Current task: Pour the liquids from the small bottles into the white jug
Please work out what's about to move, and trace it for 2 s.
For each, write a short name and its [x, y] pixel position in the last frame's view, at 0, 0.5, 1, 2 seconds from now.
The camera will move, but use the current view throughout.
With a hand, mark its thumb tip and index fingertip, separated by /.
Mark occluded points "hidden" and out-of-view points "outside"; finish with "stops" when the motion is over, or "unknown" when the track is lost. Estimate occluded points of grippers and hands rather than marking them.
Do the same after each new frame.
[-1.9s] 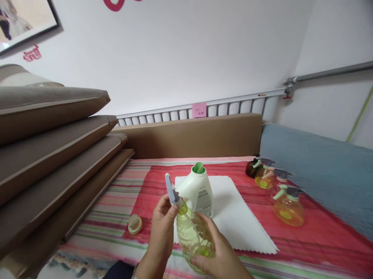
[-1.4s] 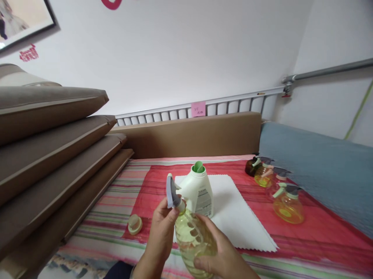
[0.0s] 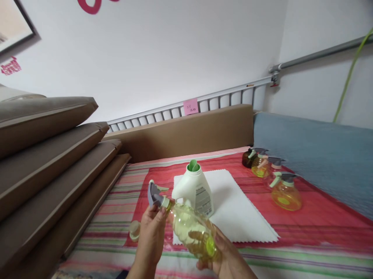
grey and white spray head: [156, 195] [152, 201] [153, 200] [156, 200]
left hand: [165, 206]/[164, 202] [164, 210]/[163, 202] [166, 209]/[164, 200] [167, 214]/[167, 204]
right hand: [214, 231]/[200, 218] [215, 233]/[197, 221] [218, 236]/[203, 214] [212, 228]/[191, 235]

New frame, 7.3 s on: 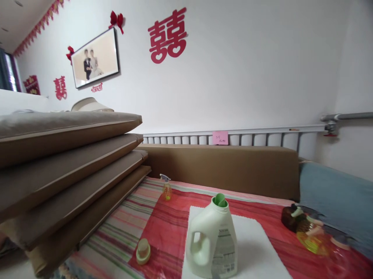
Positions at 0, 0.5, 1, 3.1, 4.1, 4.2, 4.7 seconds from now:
grey and green spray head: hidden hidden hidden [202, 230] [213, 238] stops
white jug with green spout: [212, 239] [212, 239] [212, 239] [218, 239] [232, 243] stops

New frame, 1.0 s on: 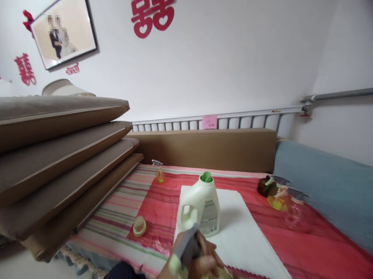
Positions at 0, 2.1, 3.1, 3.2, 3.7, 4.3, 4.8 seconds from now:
round yellow bottle: hidden hidden [270, 190] [270, 190] [269, 189] [268, 184] [263, 178]
grey and green spray head: hidden [190, 203] [199, 208] stops
white jug with green spout: [199, 207] [205, 208] [215, 210] stops

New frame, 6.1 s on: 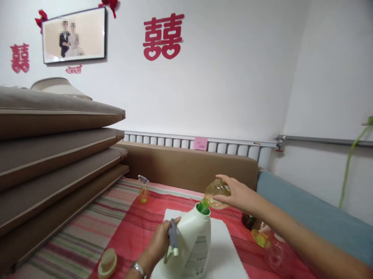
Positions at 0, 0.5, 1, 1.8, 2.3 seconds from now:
round yellow bottle: [217, 194] [216, 191] [215, 192] [213, 249] outside
grey and green spray head: [173, 237] [172, 237] [172, 237] [138, 221] [116, 226]
left hand: [176, 232]/[180, 219] [175, 233]/[179, 218] [176, 234]/[179, 218] [155, 217]/[152, 198] [141, 214]/[141, 193]

